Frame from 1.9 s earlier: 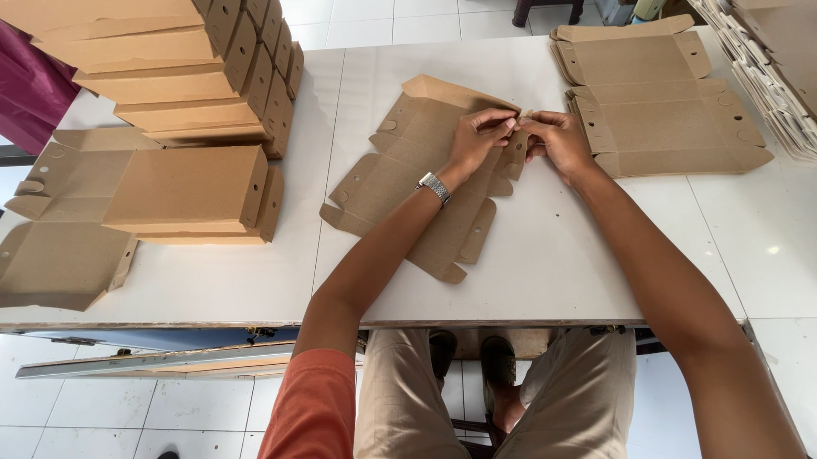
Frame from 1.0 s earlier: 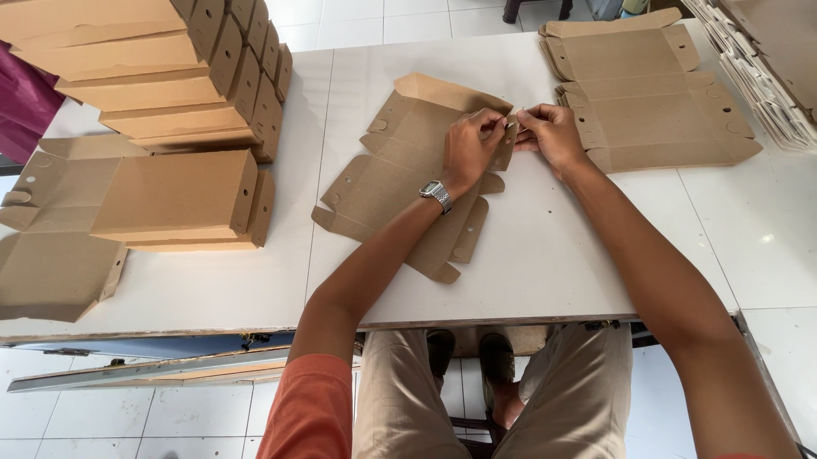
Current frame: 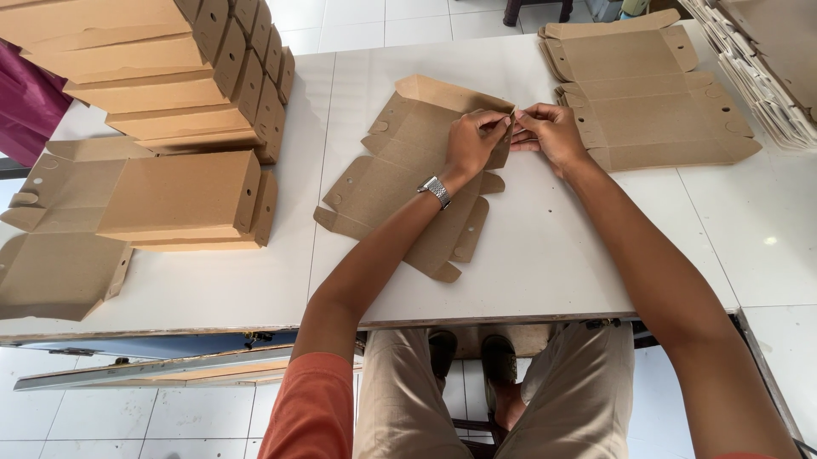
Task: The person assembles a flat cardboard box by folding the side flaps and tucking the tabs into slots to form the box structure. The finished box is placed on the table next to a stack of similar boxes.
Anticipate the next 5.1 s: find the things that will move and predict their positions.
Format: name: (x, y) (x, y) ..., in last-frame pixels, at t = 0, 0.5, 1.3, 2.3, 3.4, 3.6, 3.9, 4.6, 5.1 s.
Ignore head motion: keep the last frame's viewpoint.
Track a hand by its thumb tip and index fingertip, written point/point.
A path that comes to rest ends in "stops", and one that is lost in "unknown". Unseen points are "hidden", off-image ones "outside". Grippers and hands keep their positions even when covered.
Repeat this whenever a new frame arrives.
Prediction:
brown cardboard folding box: (417, 176) (416, 174) (407, 127) (406, 93) (444, 85) (446, 83) (451, 80) (455, 78) (449, 86)
left hand: (508, 119)/(514, 117) (505, 118)/(512, 120) (484, 150)/(484, 162) (490, 129)/(458, 144) (481, 131)/(473, 134) (482, 126)/(475, 130) (487, 113)/(478, 117) (493, 117)/(482, 118) (485, 145)/(490, 133)
right hand: (515, 112)/(512, 118) (509, 108)/(508, 118) (540, 90)/(536, 104) (515, 120)/(506, 120) (496, 132)/(497, 140) (496, 126)/(503, 135) (501, 107)/(509, 123) (492, 117)/(503, 131) (496, 137)/(494, 138)

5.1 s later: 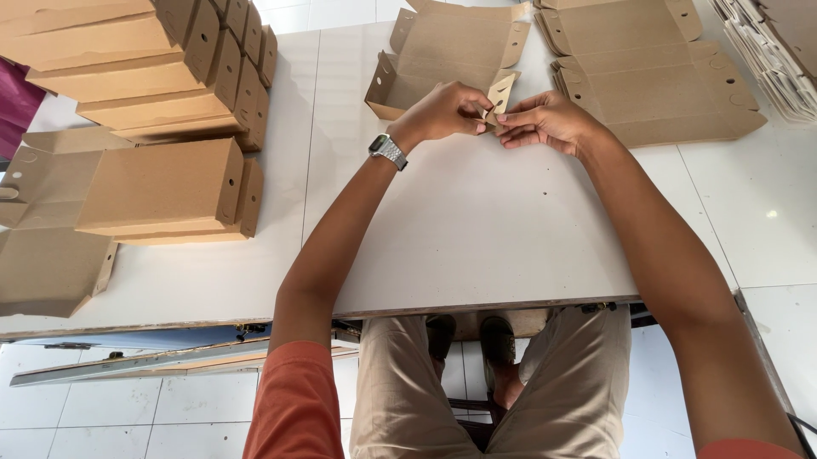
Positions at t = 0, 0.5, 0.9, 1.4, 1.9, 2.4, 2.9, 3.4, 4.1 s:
brown cardboard folding box: (447, 66) (448, 65) (443, 69) (443, 70) (439, 71) (444, 68) (456, 72) (468, 70) (467, 81)
left hand: (485, 129)/(491, 116) (482, 121)/(487, 116) (493, 120)/(490, 116) (490, 123)/(495, 114) (490, 121)/(492, 114) (508, 123)/(484, 140) (424, 68)/(390, 54) (425, 89)/(406, 79) (409, 92)/(414, 72)
right hand: (497, 120)/(495, 121) (494, 117)/(495, 123) (494, 112)/(503, 123) (501, 117)/(502, 124) (488, 111)/(492, 119) (494, 103)/(500, 123) (525, 110)/(533, 125) (521, 81)/(546, 63) (519, 112)/(520, 65)

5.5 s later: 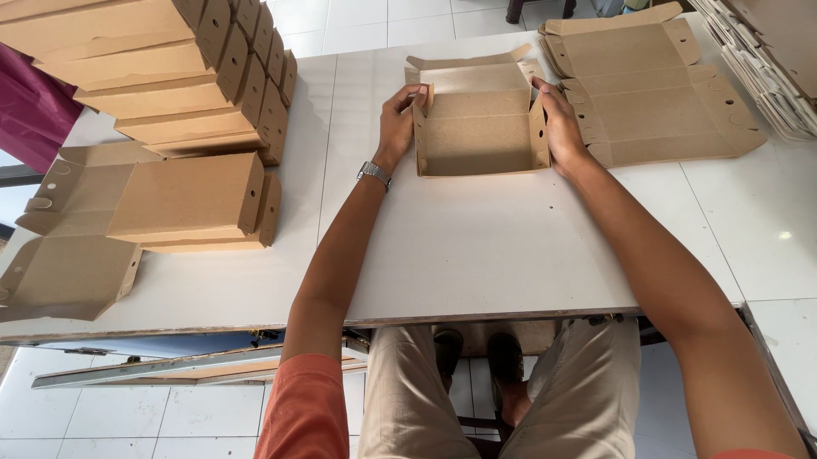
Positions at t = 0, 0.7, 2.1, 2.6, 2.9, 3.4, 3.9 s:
brown cardboard folding box: (477, 115) (476, 111) (446, 106) (444, 104) (437, 101) stops
left hand: (426, 89)/(434, 90) (424, 102)/(434, 96) (489, 132)/(487, 131) (493, 130)/(485, 128) (489, 123)/(484, 122) (491, 114)/(486, 117) (491, 118)/(489, 116)
right hand: (543, 91)/(530, 76) (533, 100)/(528, 95) (497, 126)/(512, 138) (492, 131)/(491, 142) (498, 121)/(496, 132) stops

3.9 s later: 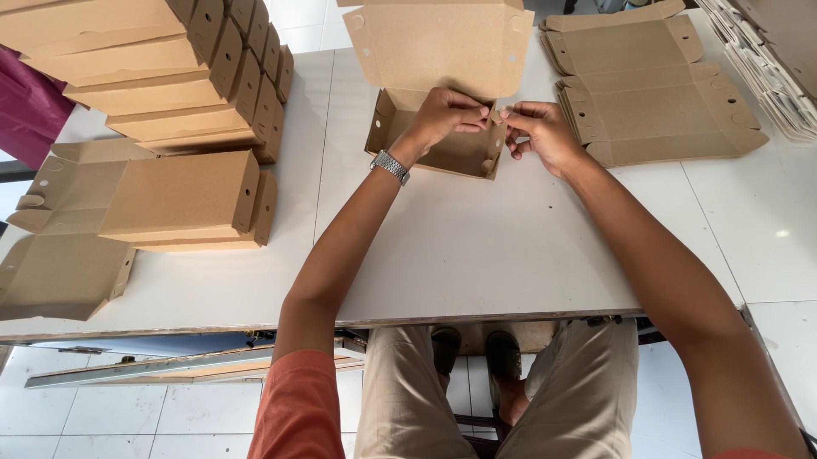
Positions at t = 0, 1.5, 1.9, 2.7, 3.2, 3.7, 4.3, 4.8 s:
brown cardboard folding box: (437, 92) (425, 122) (429, 107) (504, 112) (460, 127) (441, 136) (432, 132) (431, 134)
left hand: (493, 111)/(491, 110) (487, 132)/(483, 124) (484, 142)/(482, 132) (428, 124)/(445, 129) (422, 143)/(423, 137) (508, 149)/(488, 129) (496, 148)/(485, 122) (497, 138)/(483, 119)
right hand: (501, 112)/(503, 124) (495, 120)/(495, 127) (502, 145)/(495, 132) (633, 51)/(573, 74) (507, 127)/(513, 106) (501, 128)/(502, 124) (494, 134)/(497, 125) (502, 131)/(505, 125)

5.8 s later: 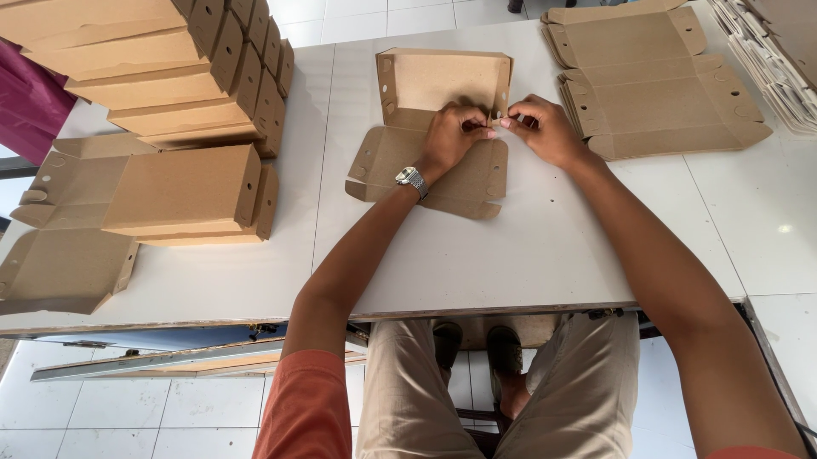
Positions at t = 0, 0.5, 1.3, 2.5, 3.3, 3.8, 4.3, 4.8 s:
brown cardboard folding box: (434, 130) (434, 131) (435, 130) (407, 109) (471, 60) (463, 61) (478, 84) (491, 97)
left hand: (493, 130)/(486, 126) (490, 131)/(489, 125) (492, 128)/(489, 117) (464, 127)/(472, 109) (438, 112)/(449, 114) (416, 102)/(440, 93) (417, 108)/(412, 56) (423, 62)/(416, 92)
right hand: (505, 121)/(507, 119) (505, 127)/(503, 124) (503, 131)/(496, 125) (529, 102)/(508, 94) (595, 57)/(586, 44) (541, 85)/(547, 63) (544, 73)/(544, 85) (586, 50)/(551, 52)

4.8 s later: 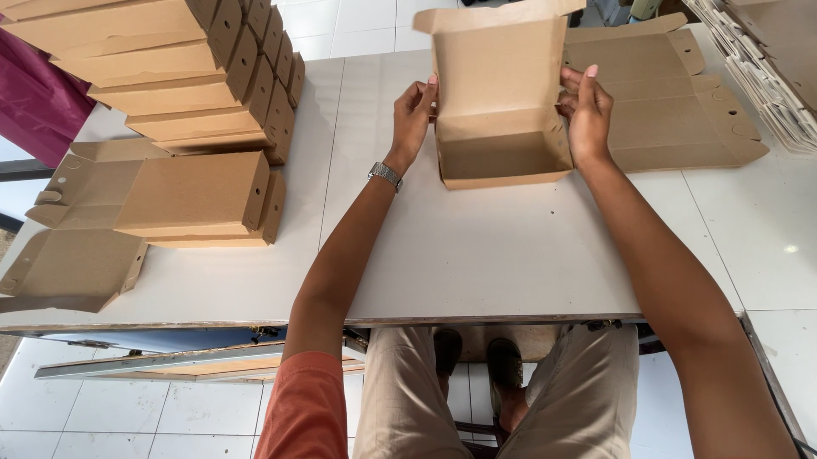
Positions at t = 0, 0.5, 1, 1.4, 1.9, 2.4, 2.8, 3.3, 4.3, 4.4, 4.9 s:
brown cardboard folding box: (500, 112) (494, 122) (497, 130) (498, 137) (499, 138) (498, 138) (489, 134) (475, 128) (453, 127) stops
left hand: (435, 78)/(427, 107) (433, 71)/(441, 81) (448, 68)/(418, 42) (431, 85)/(440, 50) (422, 55)/(420, 92) (427, 60)/(411, 77) (413, 58)/(406, 54) (525, 98)/(522, 80) (515, 97)/(508, 102) stops
right hand: (594, 69)/(559, 70) (555, 82)/(557, 84) (555, 80)/(592, 45) (565, 93)/(579, 42) (591, 70)/(584, 76) (584, 67)/(590, 68) (567, 73)/(576, 61) (545, 87)/(556, 84) (534, 95)/(530, 104) stops

